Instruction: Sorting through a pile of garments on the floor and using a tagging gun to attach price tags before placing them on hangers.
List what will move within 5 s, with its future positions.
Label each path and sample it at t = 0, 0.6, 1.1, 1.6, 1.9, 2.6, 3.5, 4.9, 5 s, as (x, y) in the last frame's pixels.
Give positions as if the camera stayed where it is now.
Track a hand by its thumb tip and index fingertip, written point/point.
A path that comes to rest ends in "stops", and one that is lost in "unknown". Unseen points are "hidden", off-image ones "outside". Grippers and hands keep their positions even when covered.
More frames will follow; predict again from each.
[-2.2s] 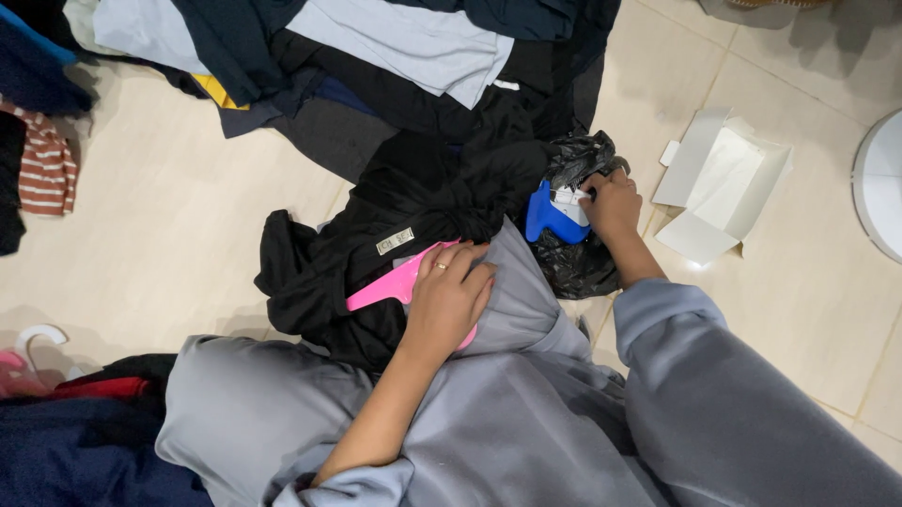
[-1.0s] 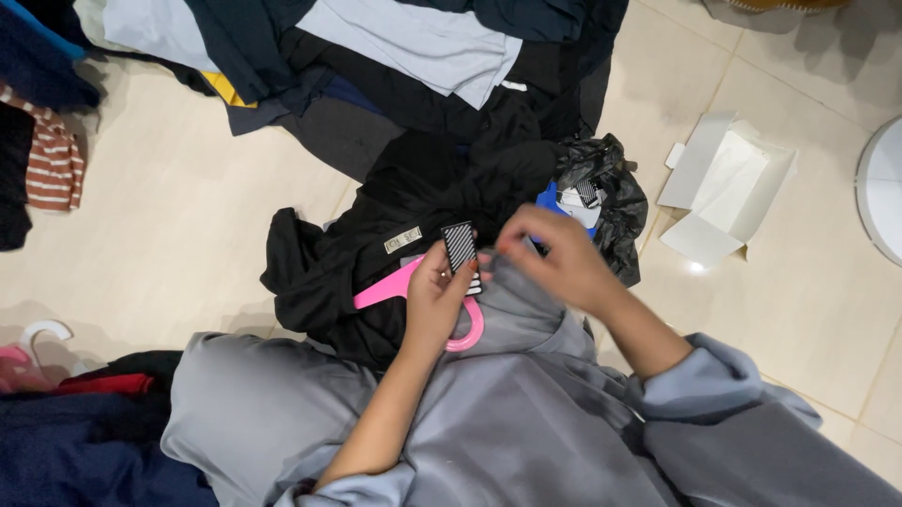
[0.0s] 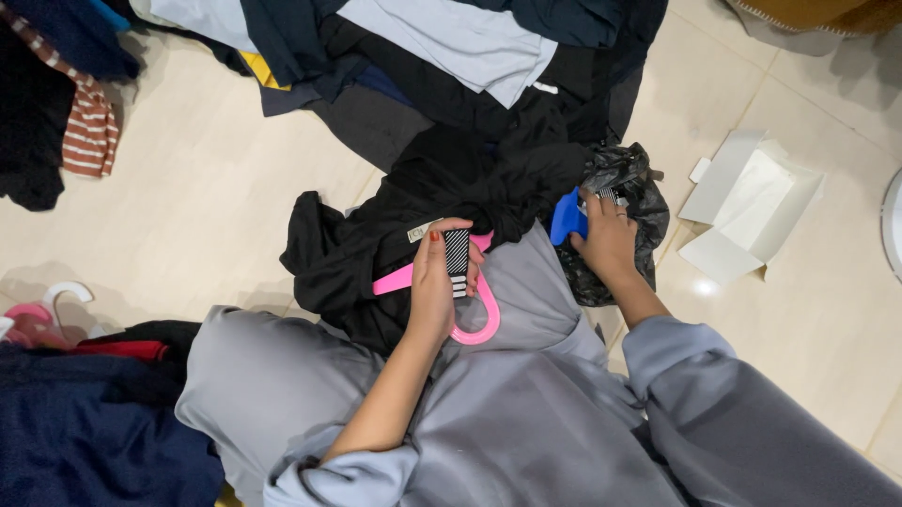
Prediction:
blue tagging gun: (568, 218) (599, 226) (629, 230) (534, 262) (528, 260) (528, 257) (494, 258) (539, 244) (558, 233)
striped price tag: (457, 261) (445, 257) (447, 258) (451, 256) (458, 250) (495, 256) (464, 264) (372, 224) (366, 221)
left hand: (428, 230)/(468, 224) (421, 226)/(455, 222) (426, 227)/(458, 222) (432, 227)/(447, 237) (448, 234)/(455, 239) (421, 232)/(426, 225) (416, 239)/(417, 240) (367, 225)/(365, 222) (361, 224)/(360, 218)
right hand: (575, 237)/(584, 194) (602, 241)/(607, 196) (668, 215)/(609, 193) (545, 272)/(529, 257) (524, 275)/(513, 251) (524, 268)/(518, 251) (481, 253)/(482, 256) (520, 240)/(509, 243) (542, 235)/(531, 232)

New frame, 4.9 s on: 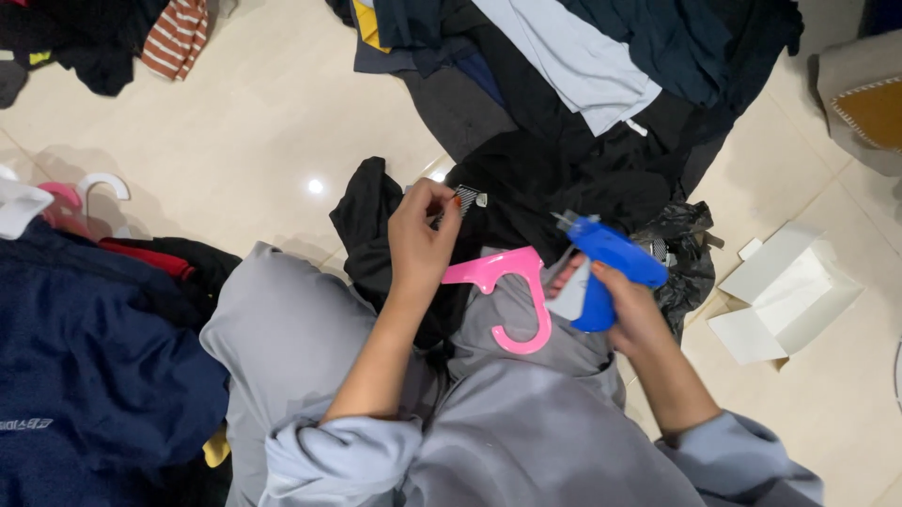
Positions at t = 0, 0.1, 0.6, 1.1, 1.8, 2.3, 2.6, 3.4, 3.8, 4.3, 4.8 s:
blue tagging gun: (603, 268) (625, 263) (693, 249) (655, 256) (622, 277) stops
black printed T-shirt: (465, 204) (465, 201) (472, 201) (471, 201) (435, 212) (434, 175) (402, 143) outside outside outside outside
pink plastic hanger: (502, 269) (502, 269) (502, 269) (502, 269) (476, 235) (482, 83) (463, 39) outside outside outside outside
striped price tag: (462, 201) (458, 197) (463, 225) (463, 225) (463, 225) hidden hidden hidden hidden hidden hidden
left hand: (455, 201)/(454, 198) (449, 199)/(451, 193) (446, 205)/(458, 179) (453, 208)/(461, 184) (434, 205)/(442, 187) (476, 228)/(446, 205) (400, 212)/(400, 200) outside outside (32, 428)/outside (78, 306)/(5, 285)
right hand: (589, 259)/(573, 259) (612, 260)/(597, 254) (661, 264)/(684, 233) (661, 288)/(676, 246) (549, 185)/(523, 174) (582, 138)/(552, 84) (572, 113)/(518, 59) outside outside (50, 387)/(17, 366) (80, 334)/outside

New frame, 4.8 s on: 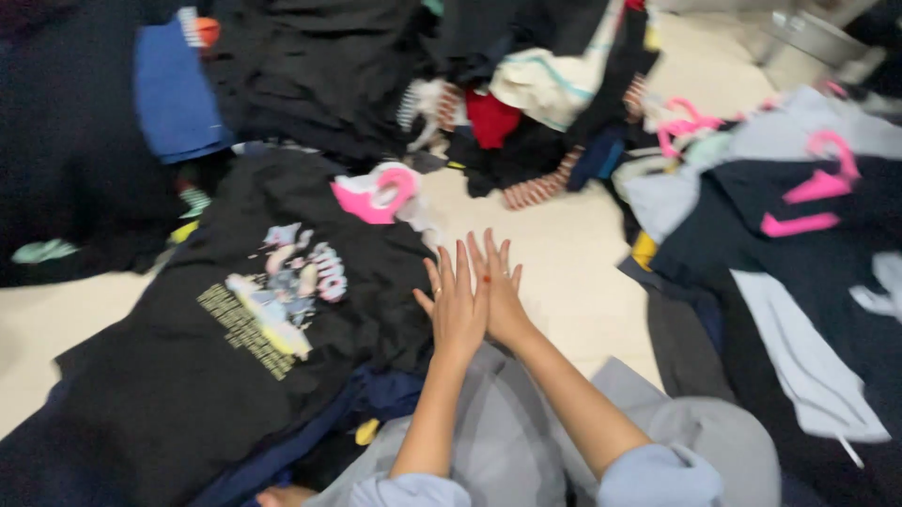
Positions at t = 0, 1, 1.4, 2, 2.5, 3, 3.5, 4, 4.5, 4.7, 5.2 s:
dark navy T-shirt: (803, 253) (803, 253) (803, 253) (803, 253) (846, 249) (746, 284) (704, 296) (682, 306) (800, 345) (774, 392) (793, 384)
pink plastic hanger: (823, 183) (823, 183) (823, 183) (823, 183) (823, 183) (833, 205) (736, 241) (715, 265) (819, 410) (744, 498) (760, 491)
left hand: (484, 281)/(461, 248) (643, 352)/(639, 316) (639, 347)/(630, 311) (641, 340)/(631, 310) (652, 337)/(643, 307) (617, 300)/(606, 274) (634, 311)/(622, 293) (627, 308)/(615, 292) (639, 286)/(640, 293) (645, 313)/(651, 313) (683, 426)/(685, 406)
right hand: (461, 294)/(468, 240) (833, 396)/(879, 367) (857, 366)/(895, 339) (867, 324)/(877, 302) (818, 340)/(820, 304) (634, 412)/(620, 380) (740, 296)/(737, 270) (757, 287)/(761, 270) (847, 430)/(858, 422) outside/(792, 501) (802, 471)/(799, 464)

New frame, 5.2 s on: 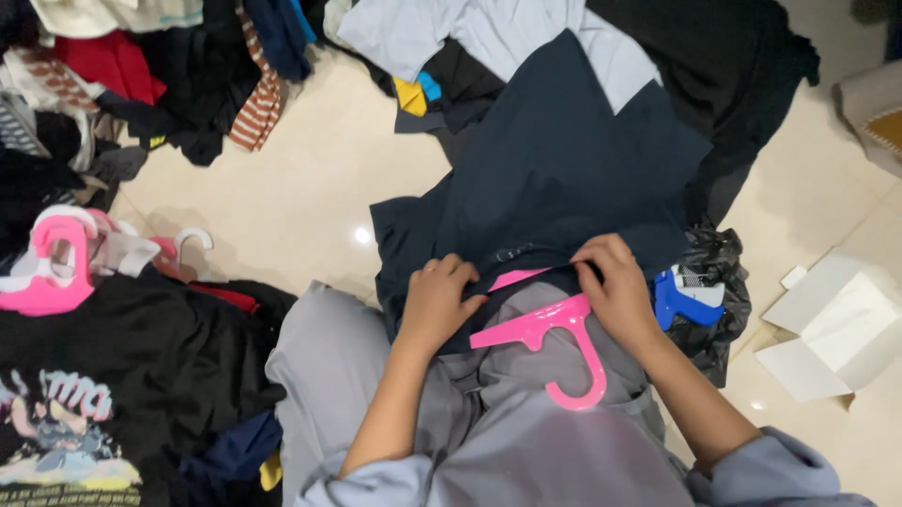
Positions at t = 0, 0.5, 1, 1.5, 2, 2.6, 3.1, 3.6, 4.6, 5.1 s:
blue tagging gun: (685, 300) (685, 300) (685, 300) (675, 293) (740, 281) (735, 267) (613, 281) (585, 299) (569, 299) (560, 300)
dark navy T-shirt: (550, 183) (541, 192) (537, 196) (529, 199) stops
pink plastic hanger: (543, 325) (532, 305) (528, 297) stops
striped price tag: hidden hidden hidden hidden (685, 279) (691, 276) (582, 289) (527, 307) (487, 300) (488, 289)
left hand: (480, 299)/(474, 278) (477, 277)/(484, 283) (483, 277)/(481, 278) (501, 277)/(505, 273) (509, 280)/(514, 275) (498, 276)/(505, 272) (557, 305)/(569, 283) (510, 297)/(516, 294) (483, 272)/(497, 283) (516, 293)/(518, 285)
right hand: (579, 266)/(573, 263) (609, 251)/(605, 243) (659, 246)/(659, 246) (678, 316)/(682, 284) (704, 287)/(713, 281) (696, 288)/(722, 275) (584, 310)/(617, 277) (598, 306)/(571, 309) (576, 314)/(558, 314) (543, 324)/(555, 305)

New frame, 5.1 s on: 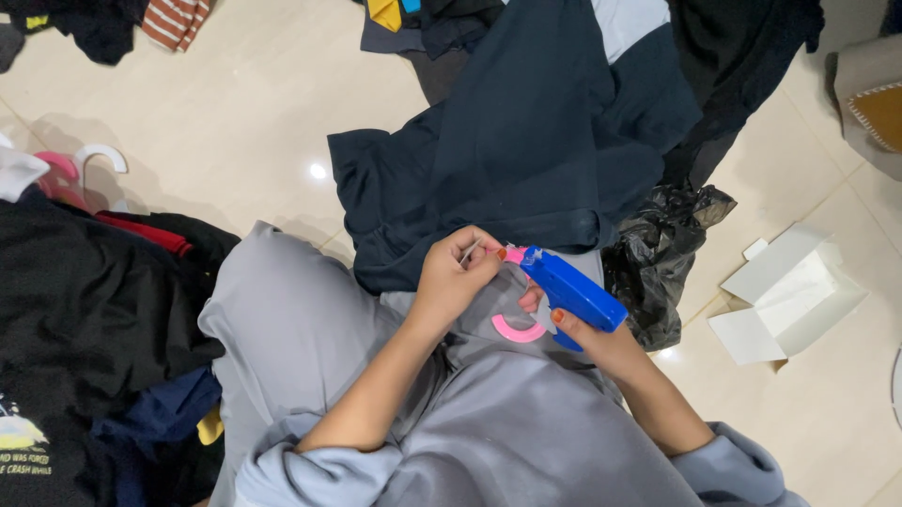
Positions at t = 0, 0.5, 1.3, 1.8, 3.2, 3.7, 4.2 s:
blue tagging gun: (569, 293) (541, 311) (537, 306) (561, 280) (548, 283) (549, 280) (555, 280)
left hand: (499, 261)/(502, 253) (498, 253)/(508, 244) (501, 253)/(505, 247) (489, 241)/(495, 240) (511, 258)/(513, 249) stops
right hand: (528, 302)/(538, 276) (553, 309)/(542, 277) (567, 301)/(540, 273) (547, 290)/(555, 260) (528, 305)/(530, 280) (530, 300)/(532, 277) (535, 301)/(536, 276)

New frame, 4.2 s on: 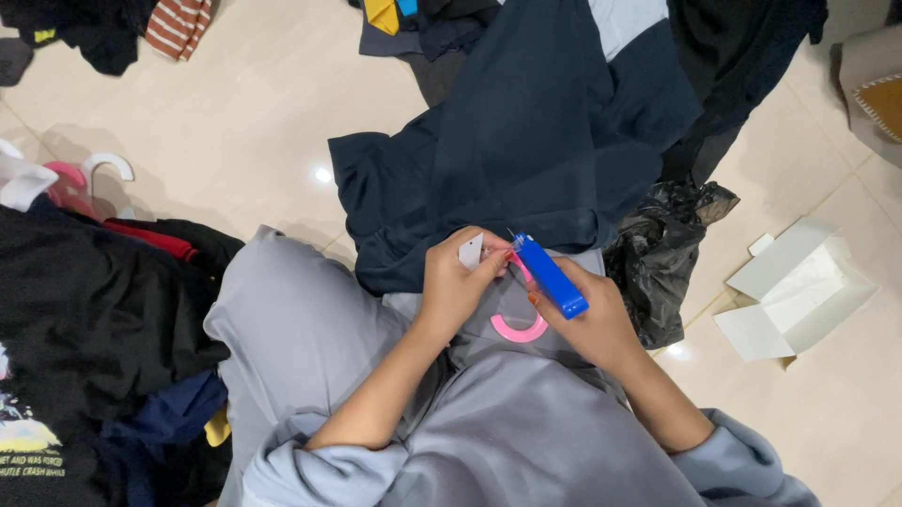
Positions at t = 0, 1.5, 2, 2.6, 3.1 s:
blue tagging gun: (550, 277) (555, 282) (559, 286) (571, 280) (579, 284)
striped price tag: (471, 252) (492, 252) (508, 272) (536, 270) (540, 277)
left hand: (507, 255)/(507, 248) (492, 243)/(496, 215) (512, 265)/(502, 215) (480, 232)/(482, 224) (486, 230)/(491, 223)
right hand: (530, 299)/(531, 274) (528, 299)/(526, 276) (530, 302)/(533, 258) (560, 284)/(546, 274) (595, 289)/(553, 284)

